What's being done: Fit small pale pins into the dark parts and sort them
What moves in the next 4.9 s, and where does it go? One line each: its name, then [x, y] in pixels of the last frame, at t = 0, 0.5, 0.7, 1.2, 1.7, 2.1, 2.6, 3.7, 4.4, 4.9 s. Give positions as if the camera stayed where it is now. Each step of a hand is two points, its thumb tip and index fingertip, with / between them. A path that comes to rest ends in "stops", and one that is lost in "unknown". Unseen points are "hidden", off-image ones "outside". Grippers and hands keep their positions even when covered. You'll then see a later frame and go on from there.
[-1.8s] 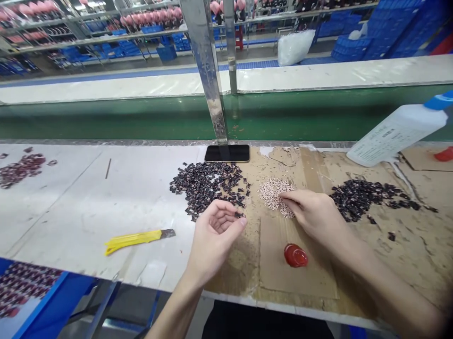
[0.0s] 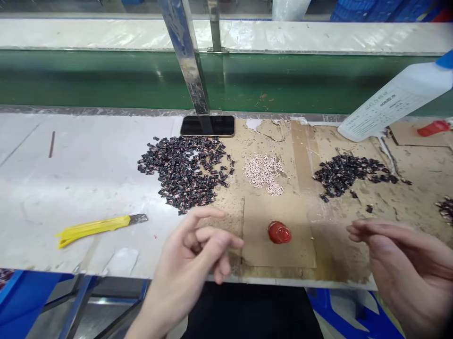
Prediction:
small dark part: hidden hidden hidden [256, 257] [260, 259] [264, 260] [268, 261] [294, 260] [301, 268] [303, 274]
small pale pin: hidden hidden hidden hidden hidden [310, 286] [299, 245] [319, 263] [310, 272] [306, 276]
left hand: [235, 225]/[229, 221] [240, 230]/[238, 246] [243, 234]/[240, 247] [266, 255]/[262, 256] [316, 289]/[321, 305] [306, 283]/[314, 301] [274, 264]/[276, 265] [294, 257]/[292, 256] [298, 262]/[295, 261] [303, 266]/[296, 267]
right hand: [360, 240]/[356, 231] [334, 252]/[325, 249] [327, 248]/[319, 247] [330, 251]/[326, 253] [321, 290]/[320, 295] [310, 284]/[310, 291] [303, 246]/[300, 245] [317, 260]/[320, 268] [311, 272]/[313, 278] [304, 274]/[305, 281]

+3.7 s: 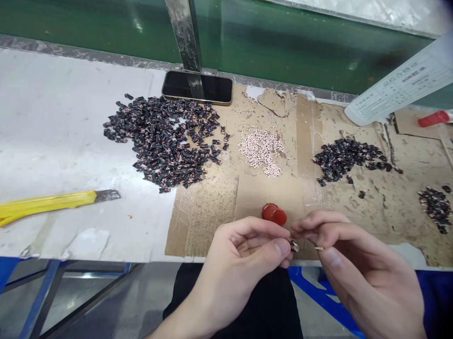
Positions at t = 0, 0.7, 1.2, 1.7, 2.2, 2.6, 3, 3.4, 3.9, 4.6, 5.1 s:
small dark part: [294, 246] [301, 255] [303, 261] [318, 260] [346, 199] hidden hidden hidden hidden hidden hidden
small pale pin: [319, 249] [309, 258] [306, 263] hidden hidden hidden hidden hidden hidden hidden hidden
small dark part: hidden hidden hidden hidden hidden hidden [183, 129] [220, 167] hidden hidden hidden
small pale pin: hidden hidden hidden hidden hidden hidden hidden hidden [305, 183] [312, 213] [320, 242]
left hand: [294, 243]/[291, 242] [299, 248]/[295, 247] [308, 255]/[298, 254] [339, 269]/[291, 258] [195, 135]/[197, 127] [191, 139]/[189, 141] [185, 135]/[185, 136] [221, 171]/[224, 161] [290, 192]/[318, 189] [301, 213]/[318, 214] [322, 241]/[322, 248]
right hand: [316, 244]/[320, 254] [309, 257]/[314, 265] [302, 259]/[306, 269] unknown

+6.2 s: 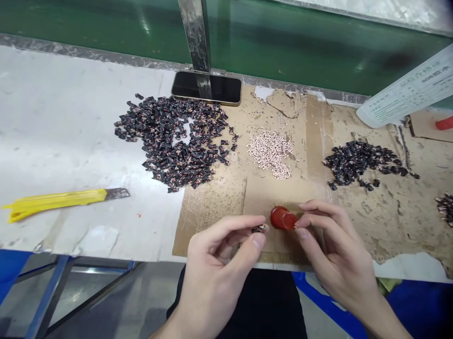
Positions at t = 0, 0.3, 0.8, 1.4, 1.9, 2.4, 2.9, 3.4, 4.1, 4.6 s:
small dark part: [260, 228] [258, 228] [325, 256] [327, 262] [348, 272] [345, 200] hidden hidden hidden hidden
small pale pin: [295, 229] [295, 229] [337, 257] [330, 264] hidden hidden hidden hidden hidden hidden
small dark part: hidden hidden hidden hidden hidden hidden hidden [183, 148] [268, 200] hidden
left hand: [264, 235]/[268, 225] [262, 234]/[269, 226] [327, 255]/[327, 246] [336, 260]/[325, 257] [376, 293]/[309, 266] [218, 161]/[217, 144] [187, 148]/[194, 151] [190, 151]/[185, 145] [270, 187]/[260, 186] [322, 229]/[350, 226]
right hand: [302, 229]/[298, 229] [302, 229]/[298, 229] [335, 252]/[337, 263] [324, 259]/[331, 268] unknown

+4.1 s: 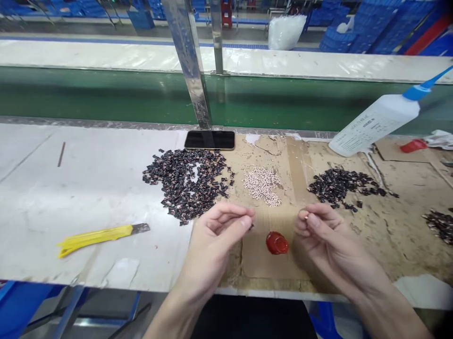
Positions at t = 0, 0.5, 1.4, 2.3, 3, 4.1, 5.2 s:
small dark part: [252, 226] hidden hidden [244, 240] [283, 263] [288, 267] [333, 216]
small pale pin: [306, 217] hidden hidden [286, 251] [300, 266] [292, 269] hidden
left hand: [253, 216]/[246, 216] [292, 246]/[307, 242] [281, 254]/[298, 258] [249, 244]/[250, 235] [281, 257]/[268, 236] [286, 261]/[271, 250] [209, 190]/[214, 190]
right hand: [306, 218]/[309, 210] [306, 244]/[313, 234] [294, 247]/[298, 257] [291, 255]/[288, 254] [299, 261]/[302, 271] [289, 273]/[291, 263] [345, 224]/[342, 219]

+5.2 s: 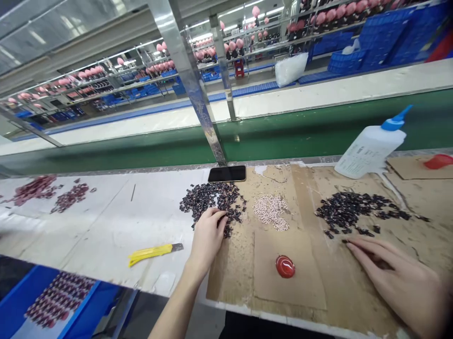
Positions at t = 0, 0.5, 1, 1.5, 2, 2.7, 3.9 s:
small dark part: hidden [234, 219] [239, 233] [263, 243] hidden hidden [262, 262]
small pale pin: hidden hidden hidden [292, 235] [291, 253] [290, 282] [293, 275]
left hand: [225, 216]/[230, 215] [235, 220]/[236, 217] [240, 231]/[239, 235] [264, 242]/[257, 242] [278, 255]/[289, 250] [291, 287]/[293, 290] [260, 265]/[263, 264]
right hand: [358, 250]/[356, 245] [272, 217]/[265, 219] [270, 214]/[264, 219] [292, 232]/[294, 232] [286, 250]/[290, 248] [289, 283]/[288, 287] [302, 280]/[292, 272]

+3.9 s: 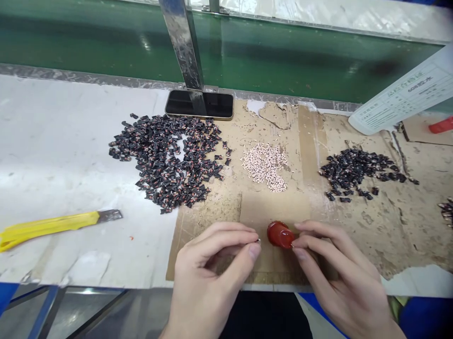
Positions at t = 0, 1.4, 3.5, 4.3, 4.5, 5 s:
small dark part: [258, 241] [357, 280] [354, 202] hidden hidden hidden
small pale pin: [292, 247] [355, 281] hidden hidden hidden hidden
small dark part: hidden hidden hidden [236, 213] [250, 215] [253, 219]
left hand: [254, 244]/[263, 246] [366, 277]/[322, 272] [198, 149]/[202, 147] [243, 215]/[228, 208] [262, 217]/[242, 206] [256, 220]/[257, 218]
right hand: [300, 251]/[293, 246] [349, 276]/[361, 287] [367, 210]/[361, 203] [274, 177]/[265, 184] [275, 175]/[264, 181] [297, 181]/[293, 180]

